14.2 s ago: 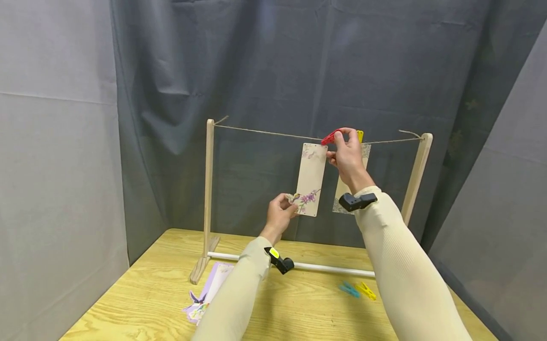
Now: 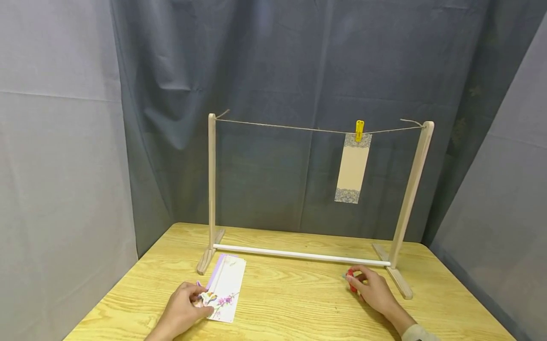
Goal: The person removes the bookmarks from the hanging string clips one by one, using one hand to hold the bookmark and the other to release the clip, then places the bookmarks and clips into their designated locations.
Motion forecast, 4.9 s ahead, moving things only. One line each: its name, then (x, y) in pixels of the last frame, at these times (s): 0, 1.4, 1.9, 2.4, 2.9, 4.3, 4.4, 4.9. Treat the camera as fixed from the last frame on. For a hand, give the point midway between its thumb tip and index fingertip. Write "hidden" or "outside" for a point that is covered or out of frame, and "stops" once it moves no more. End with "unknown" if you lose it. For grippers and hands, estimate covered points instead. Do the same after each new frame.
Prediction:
right hand: (352, 270) (351, 276) (349, 278) (350, 281) (350, 281) (350, 278) stops

